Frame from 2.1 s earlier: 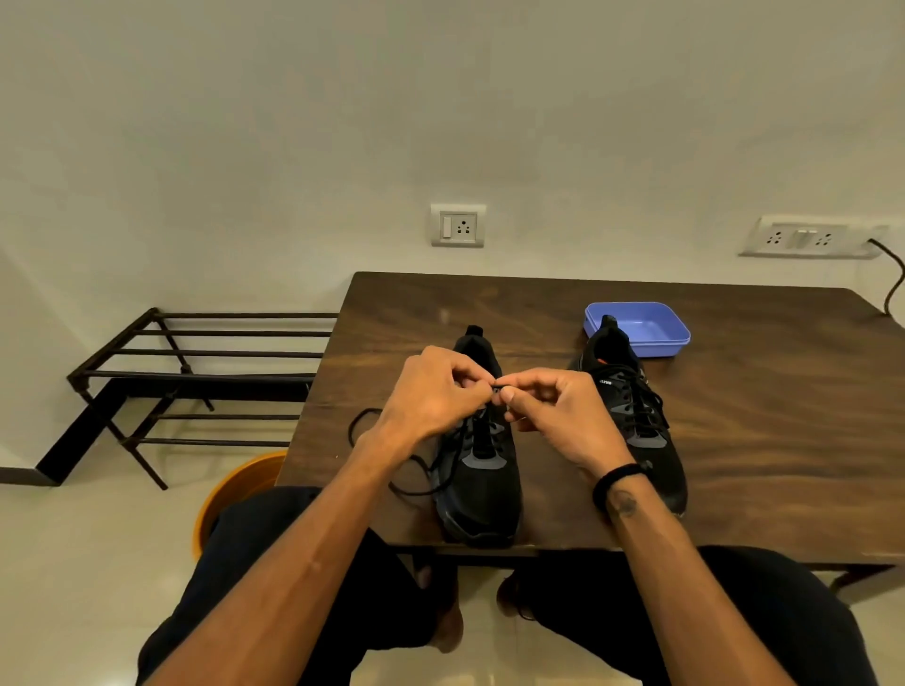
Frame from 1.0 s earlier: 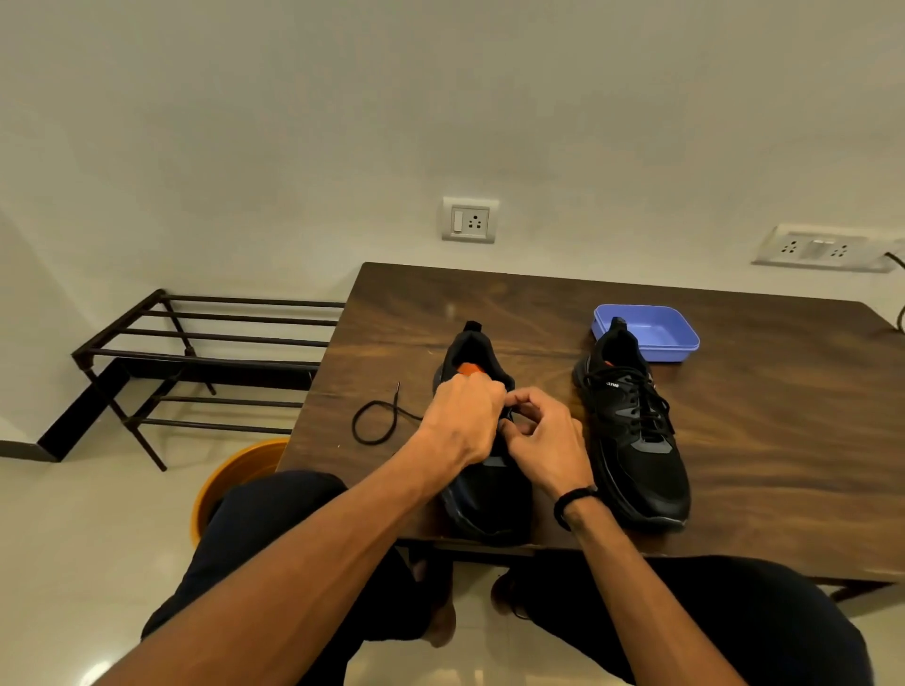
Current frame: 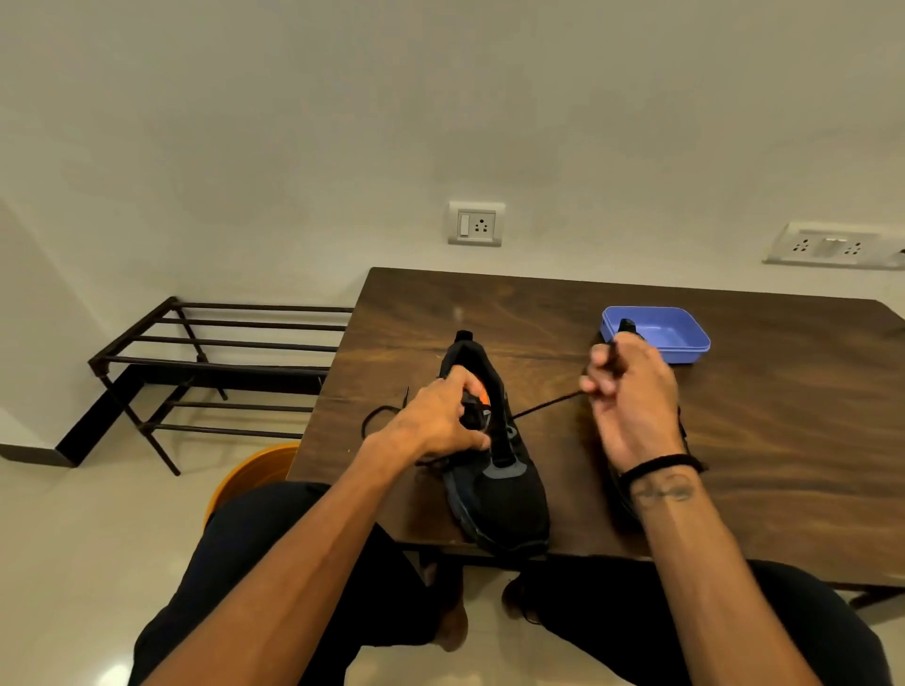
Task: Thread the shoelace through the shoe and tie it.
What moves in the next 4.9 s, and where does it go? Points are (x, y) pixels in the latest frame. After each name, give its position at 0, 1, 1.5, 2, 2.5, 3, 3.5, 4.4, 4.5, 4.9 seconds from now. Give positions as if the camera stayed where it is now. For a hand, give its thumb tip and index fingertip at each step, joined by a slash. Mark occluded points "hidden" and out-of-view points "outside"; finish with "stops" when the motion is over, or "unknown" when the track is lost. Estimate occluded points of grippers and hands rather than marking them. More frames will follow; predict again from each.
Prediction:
black shoelace: (515, 416) (514, 415) (511, 431) (518, 415) (529, 427) (526, 417) (504, 415) (479, 419) stops
left hand: (484, 438)/(480, 398) (459, 422)/(461, 426) (471, 422)/(473, 429) (448, 420)/(453, 427) (521, 388)/(509, 402) (514, 368)/(520, 367) (502, 350)/(519, 326) (487, 419)/(455, 407) (488, 417)/(456, 412) (485, 420)/(462, 418)
right hand: (619, 341)/(612, 339) (557, 371)/(547, 376) (523, 426)/(525, 441) (631, 368)/(615, 385) (592, 377)/(580, 357) (609, 398)/(581, 375) (514, 361)/(510, 359) (486, 405)/(483, 413) (488, 411)/(481, 419) (480, 413)/(474, 416)

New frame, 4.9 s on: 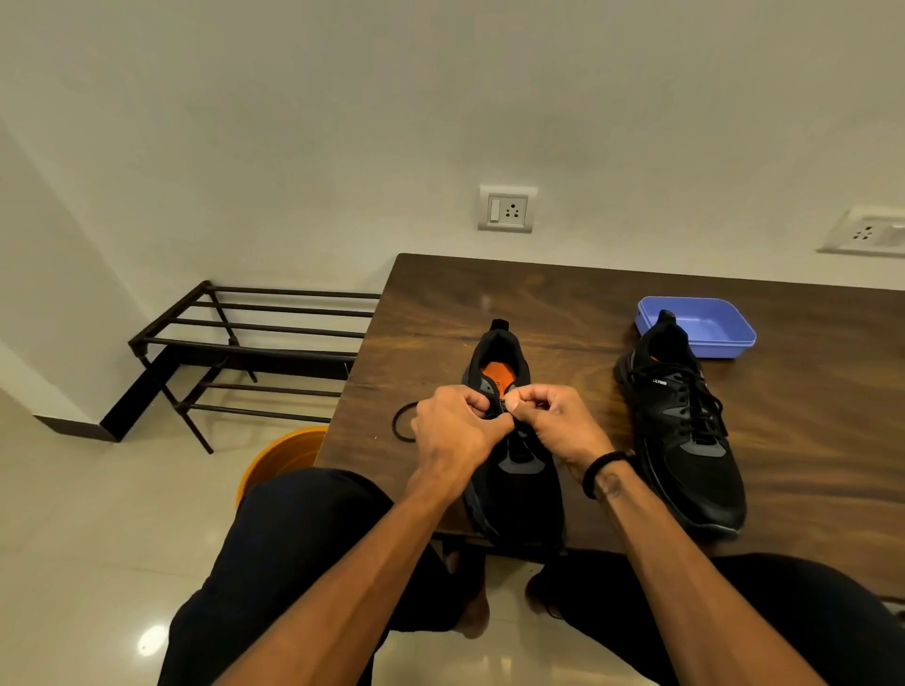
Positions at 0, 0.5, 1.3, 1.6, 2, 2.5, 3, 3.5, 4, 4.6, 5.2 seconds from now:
black shoelace: (509, 414) (513, 421) (469, 380) (463, 400) (479, 403) (459, 397) (465, 411) (466, 428) (495, 374) (520, 392) (523, 398)
left hand: (513, 412)/(490, 409) (513, 415)/(492, 407) (337, 315)/(340, 311) (436, 342)/(432, 343) (478, 388)/(473, 391) (424, 371)/(417, 355) (495, 399)/(480, 413) (509, 375)/(524, 371) (490, 351)/(477, 385) (529, 381)/(533, 373) (537, 385)/(544, 373)
right hand: (507, 405)/(502, 408) (515, 409)/(512, 419) (516, 422)/(530, 402) (510, 427)/(513, 389) (510, 442)/(522, 391) (506, 444)/(523, 398) (508, 440)/(518, 389) (520, 391)/(517, 379) (599, 356)/(593, 353) (558, 381)/(556, 376) (551, 385)/(552, 375)

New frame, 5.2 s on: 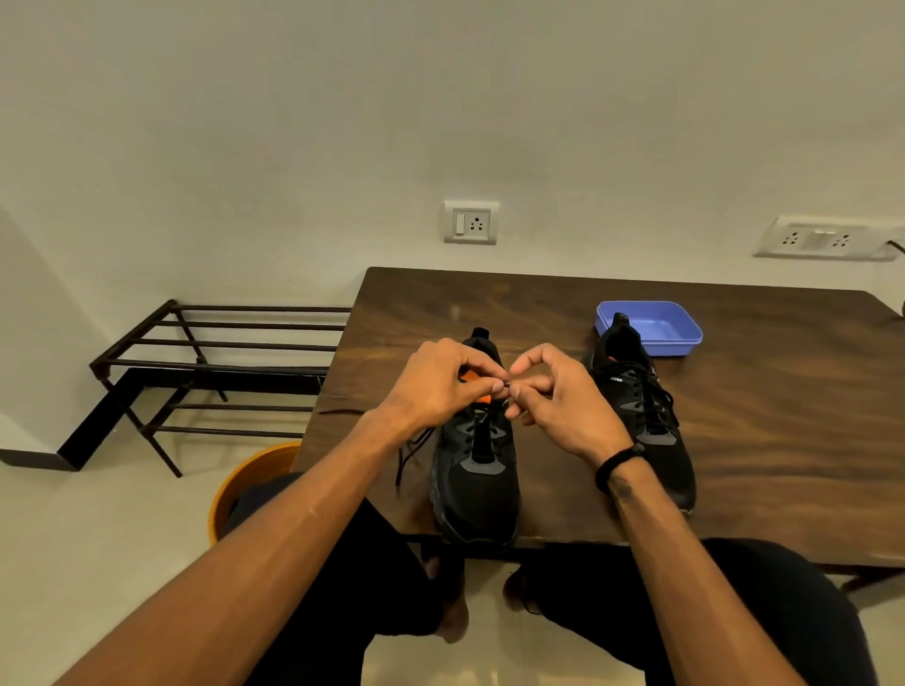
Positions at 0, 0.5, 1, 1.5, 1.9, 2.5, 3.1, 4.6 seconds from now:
black shoelace: (491, 399) (481, 414) (482, 426) (488, 424) (489, 429) (488, 430) (505, 414) (511, 412)
left hand: (503, 386)/(509, 374) (481, 382)/(489, 378) (485, 401)/(486, 413) (489, 401)/(492, 408) (480, 409)/(480, 420) (480, 420)/(490, 426) (483, 430)/(485, 391) (456, 426)/(463, 372)
right hand: (516, 386)/(516, 376) (485, 421)/(494, 367) (481, 427)/(513, 415) (509, 413)/(505, 421) (506, 418)/(504, 421) (507, 418)/(504, 426) (601, 340)/(597, 344) (665, 299)/(665, 296)

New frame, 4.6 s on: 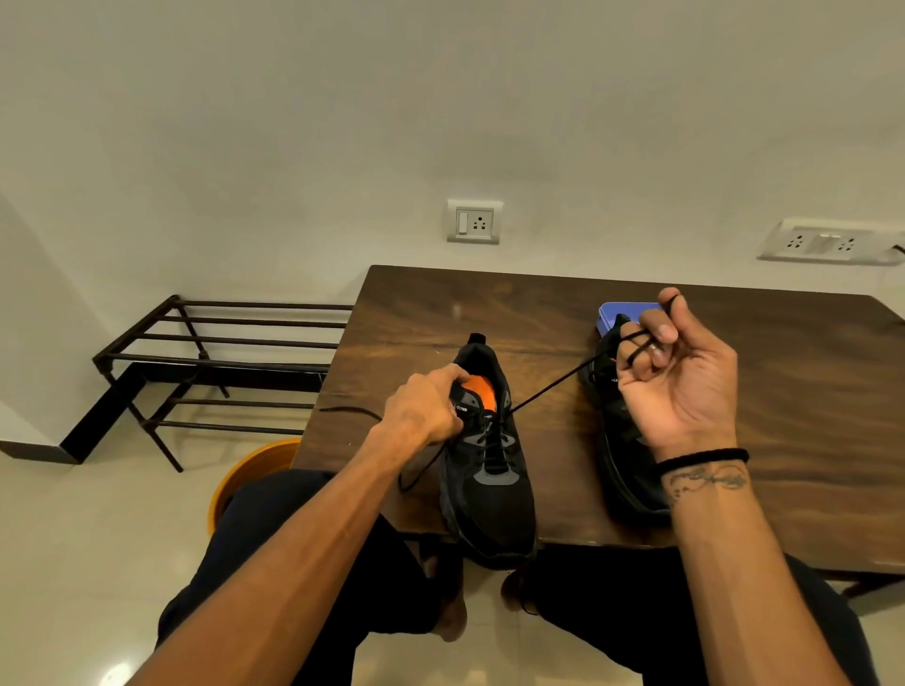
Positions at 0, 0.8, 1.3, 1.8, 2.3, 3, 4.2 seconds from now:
black shoelace: (511, 412) (515, 427) (491, 425) (481, 421) (477, 421) (450, 391) (434, 395)
left hand: (455, 425)/(463, 371) (478, 387)/(473, 384) (484, 402)/(475, 395) (476, 401)/(461, 399) (462, 406)/(466, 395) (354, 343)/(373, 333) (403, 386)/(394, 383)
right hand: (667, 300)/(666, 298) (600, 362)/(590, 334) (499, 385)/(487, 381) (473, 397)/(486, 382) (483, 394)/(485, 392) (465, 428)/(475, 380) (465, 432)/(487, 386)

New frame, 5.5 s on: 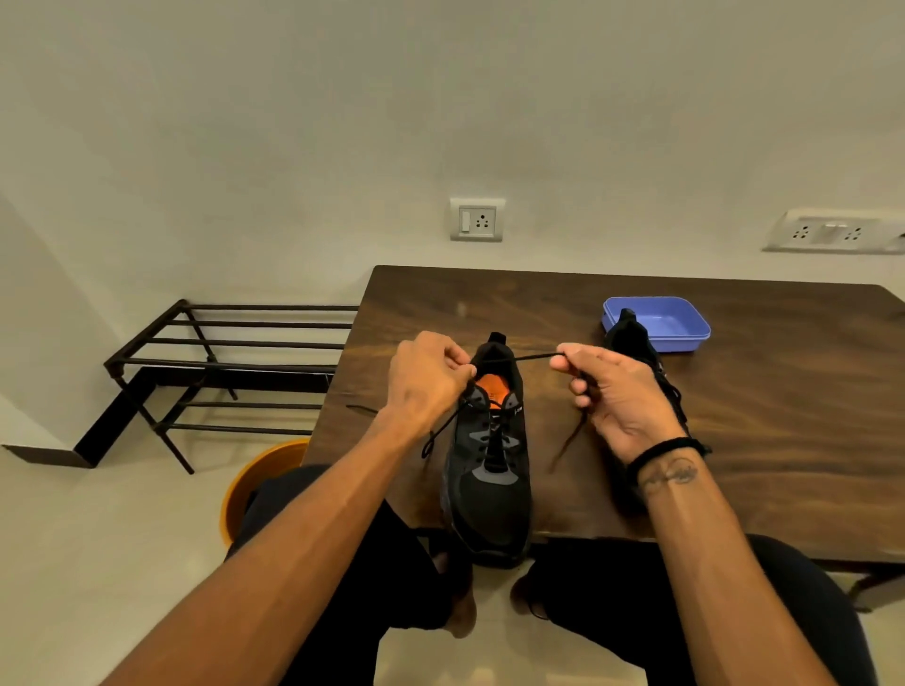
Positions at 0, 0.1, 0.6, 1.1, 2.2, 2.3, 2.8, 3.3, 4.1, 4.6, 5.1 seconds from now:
black shoelace: (488, 382) (492, 383) (494, 382) (503, 406) (495, 419) (494, 418) (496, 420) (493, 422) (497, 422) (499, 425) (511, 404)
left hand: (472, 369)/(471, 367) (468, 363)/(474, 359) (472, 342)/(478, 343) (526, 387)/(529, 379) (488, 386)/(491, 393) (488, 387)/(491, 395) (495, 390)/(495, 398) (488, 387)/(486, 404) (496, 399)/(497, 412) (487, 398)/(485, 420) (487, 451)/(474, 371)
right hand: (567, 353)/(558, 353) (577, 350)/(567, 350) (568, 366)/(560, 362) (528, 377)/(536, 382) (517, 409)/(517, 403) (523, 410)/(516, 403) (525, 412)/(516, 404) (522, 417)/(517, 404) (511, 414)/(514, 407) (511, 412)/(510, 409) (580, 345)/(571, 347)

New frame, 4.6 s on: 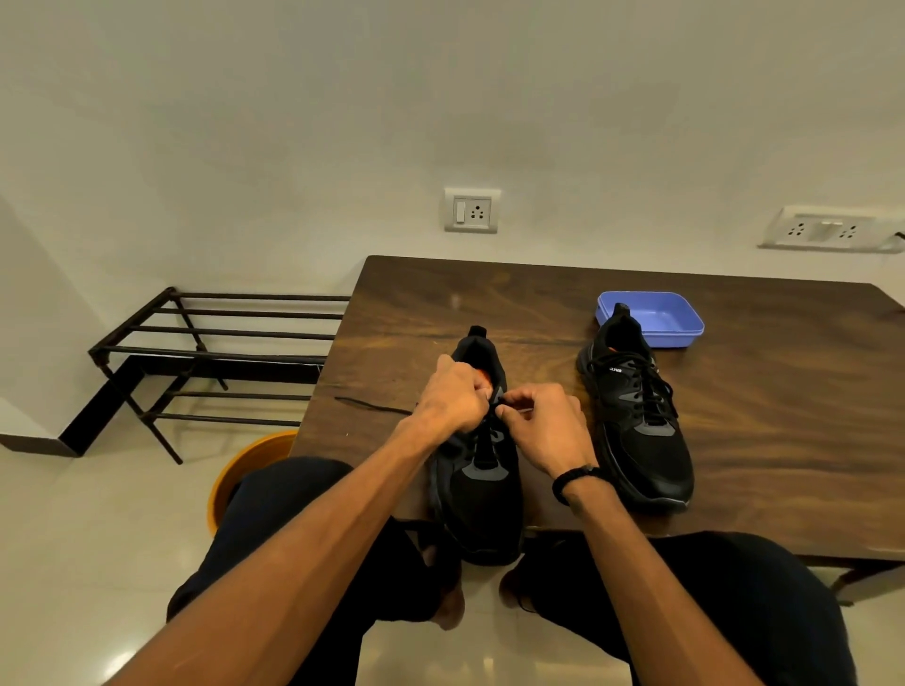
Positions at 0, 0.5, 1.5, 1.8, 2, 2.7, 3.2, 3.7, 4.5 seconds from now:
black shoelace: (489, 419) (501, 398) (492, 404) (494, 405) (493, 406) (494, 406) (496, 401) (517, 396) (513, 397)
left hand: (477, 392)/(475, 414) (476, 446)/(465, 365) (444, 400)/(446, 393) (454, 375)/(459, 382) (471, 304)/(488, 309) (447, 342)/(443, 337) (432, 273)/(451, 309) (519, 350)/(501, 393) (498, 341)/(512, 377)
right hand: (501, 406)/(501, 403) (572, 339)/(563, 341) (570, 351)/(570, 355) (592, 348)/(602, 350) (633, 313)/(604, 362) (559, 381)/(536, 386) (516, 370)/(529, 385) (518, 378)/(501, 367) (510, 362)/(505, 344)

